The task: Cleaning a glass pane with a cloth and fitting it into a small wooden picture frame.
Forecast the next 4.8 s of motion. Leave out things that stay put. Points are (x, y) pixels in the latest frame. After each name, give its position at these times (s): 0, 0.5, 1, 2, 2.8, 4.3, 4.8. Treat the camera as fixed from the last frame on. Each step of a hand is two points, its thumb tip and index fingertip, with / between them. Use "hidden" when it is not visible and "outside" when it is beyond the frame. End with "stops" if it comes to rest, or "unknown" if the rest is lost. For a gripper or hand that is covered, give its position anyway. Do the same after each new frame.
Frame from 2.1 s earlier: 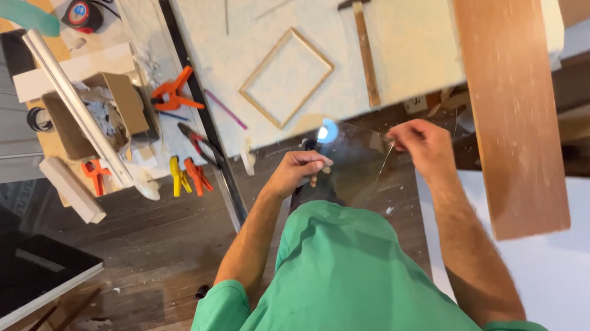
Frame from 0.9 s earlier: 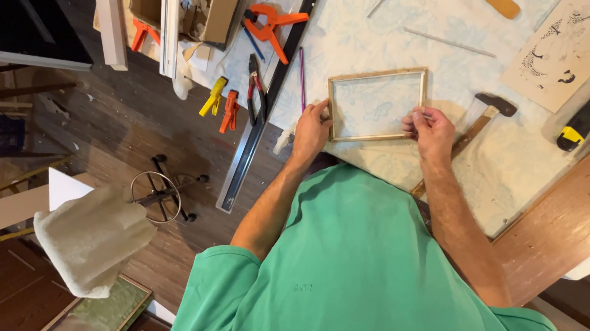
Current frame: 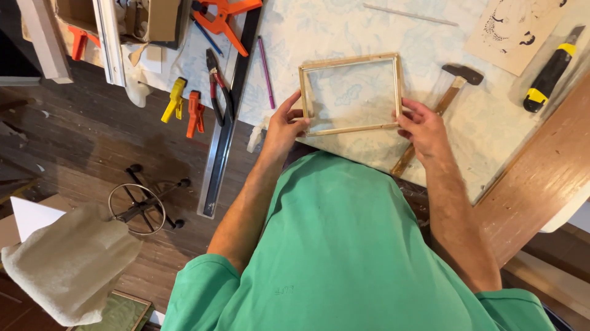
clear glass pane: (351, 96) (357, 105) (433, 126) (480, 156) (463, 133) (422, 204) (411, 197)
small wooden picture frame: (351, 95) (357, 104) (401, 117) (343, 96) stops
large crumpled white paper towel: hidden hidden hidden hidden outside (299, 1) (297, 27)
left hand: (308, 122)/(298, 91) (313, 125)/(312, 94) (397, 155)/(394, 116) (298, 114)/(295, 100) outside outside outside
right hand: (396, 118)/(403, 100) (383, 136)/(392, 122) (438, 136)/(464, 114) (489, 151)/(497, 141) (465, 126)/(471, 119) (470, 167)/(452, 160) (448, 189)/(434, 181)

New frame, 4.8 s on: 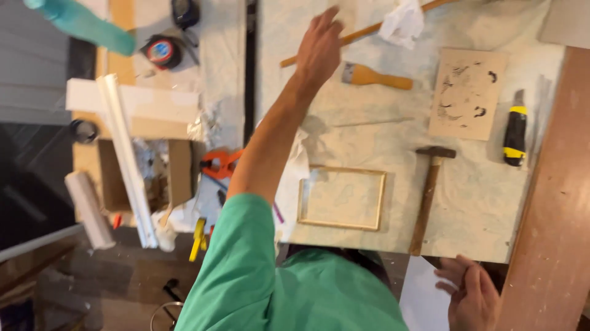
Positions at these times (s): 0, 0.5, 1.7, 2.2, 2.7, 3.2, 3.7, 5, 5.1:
clear glass pane: (441, 280) (457, 299) outside outside outside outside outside outside outside
clear spray bottle: (277, 252) (277, 252) (277, 252) (277, 252) (287, 299) outside outside outside outside
left hand: (331, 36)/(342, 28) (343, 8)/outside outside outside outside outside outside outside outside
right hand: (474, 266)/(458, 258) (490, 294)/(474, 283) (348, 299)/(336, 299) (291, 266)/(307, 242) (301, 280)/(295, 276) outside outside outside outside

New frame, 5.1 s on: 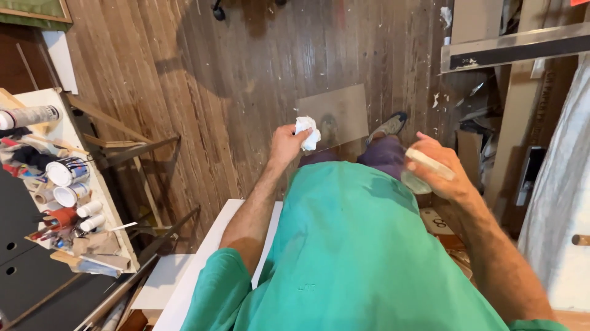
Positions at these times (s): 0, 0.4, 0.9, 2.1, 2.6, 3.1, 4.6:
clear glass pane: (334, 118) (332, 131) (374, 128) (399, 33) hidden hidden (528, 317)
wadded white paper towel: (308, 132) (311, 125) (344, 126) (359, 75) hidden hidden (556, 313)
clear spray bottle: (422, 173) (436, 188) (455, 198) outside stops
small white tissue wad: hidden hidden hidden hidden outside (589, 235) (547, 311)
left hand: (311, 131)/(307, 137) (300, 124)/(300, 126) (332, 123)/(335, 121) (362, 77)/(352, 68) unknown
right hand: (405, 167)/(408, 172) (430, 163)/(425, 170) (458, 158)/(446, 177) outside outside (582, 244)/outside (536, 318)/(538, 314)

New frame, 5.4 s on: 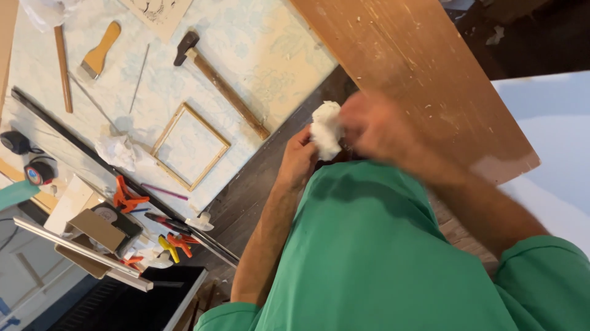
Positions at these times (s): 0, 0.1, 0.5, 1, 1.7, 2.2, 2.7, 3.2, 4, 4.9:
clear glass pane: (361, 129) (363, 109) (354, 110) (349, 100) (385, 80) (338, 107) (350, 130) (357, 121) (360, 111) (347, 104)
wadded white paper towel: (326, 129) (331, 128) (334, 127) (330, 124) (379, 103) (321, 95) (323, 120) (326, 122) (332, 124) (333, 127)
small white tissue wad: (375, 67) (382, 54) (352, 72) (342, 48) (465, 137) (455, 123) (328, 162) (357, 120) (374, 56) (334, 30)
left hand: (323, 144)/(330, 125) (327, 146)/(333, 125) (333, 138)/(332, 128) (330, 137)/(329, 129) (371, 112)/(374, 107) (319, 84)/(315, 87) (321, 113)/(316, 113) (319, 123)/(318, 120) (323, 137)/(326, 126) (329, 134)/(331, 123)
right hand: (342, 124)/(339, 117) (369, 73)/(370, 71) (353, 75)/(351, 69) (340, 64)/(335, 63) (486, 153)/(478, 139) (471, 137)/(471, 125) (351, 162)/(343, 152) (363, 141)/(356, 132) (374, 80)/(364, 73) (333, 37)/(326, 32)

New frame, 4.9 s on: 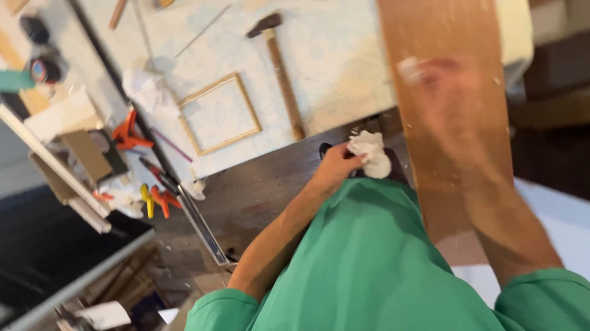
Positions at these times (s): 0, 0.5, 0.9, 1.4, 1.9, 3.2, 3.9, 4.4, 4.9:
clear glass pane: (392, 138) (320, 156) (262, 179) (255, 165) (370, 146) (217, 156) (217, 157) (222, 177) (253, 158)
wadded white paper towel: (370, 153) (283, 182) (238, 214) (222, 177) (344, 148) (201, 193) (204, 188) (204, 195) (237, 170)
small white tissue wad: (409, 70) (455, 24) stops
loose torn white paper towel: hidden hidden hidden outside (543, 185) (387, 181) (307, 150) (283, 108) (298, 96)
wooden-handled hammer: (283, 78) (283, 78) (283, 78) (283, 78) (283, 78) (283, 78) (283, 78) (274, 81) (230, 49)
left hand: (365, 158)/(368, 148) (283, 188)/(282, 177) (236, 220)/(237, 212) (221, 181)/(221, 172) (341, 150)/(343, 138) (202, 199)/(197, 189) (206, 193)/(199, 188) (206, 200)/(200, 193) (236, 172)/(236, 168)
right hand: (416, 78)/(412, 71) (310, 37)/(300, 30) (240, 20)/(234, 11) (308, 9)/outside (522, 205)/(540, 193) (396, 162)/(383, 166) (304, 134)/(327, 125) (282, 102)/(299, 88) unknown

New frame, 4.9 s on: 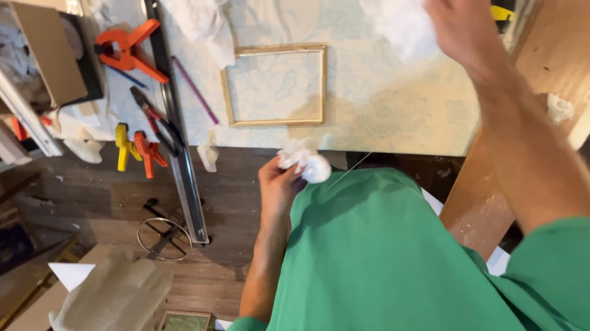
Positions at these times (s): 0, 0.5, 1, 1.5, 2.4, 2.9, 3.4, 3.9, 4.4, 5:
clear glass pane: (332, 156) (398, 128) (399, 123) (398, 118) (397, 112) (401, 116) (400, 116) (398, 118) (396, 122) outside
wadded white paper towel: (305, 163) (363, 123) (364, 117) (359, 117) (358, 118) (360, 121) (357, 117) (356, 120) (351, 121) outside
loose torn white paper towel: (415, 116) (431, 116) (429, 99) (409, 111) (434, 86) (433, 93) (422, 122) (438, 97) (410, 128) (403, 216)
wooden-handled hammer: (350, 12) outside stops
left hand: (305, 164)/(303, 158) (366, 124)/(360, 120) (365, 117)/(355, 116) (360, 119)/(352, 119) (354, 117)/(346, 119) (358, 121)/(348, 123) (358, 118)/(348, 118) (354, 119)/(349, 121) (352, 116)/(351, 118) outside

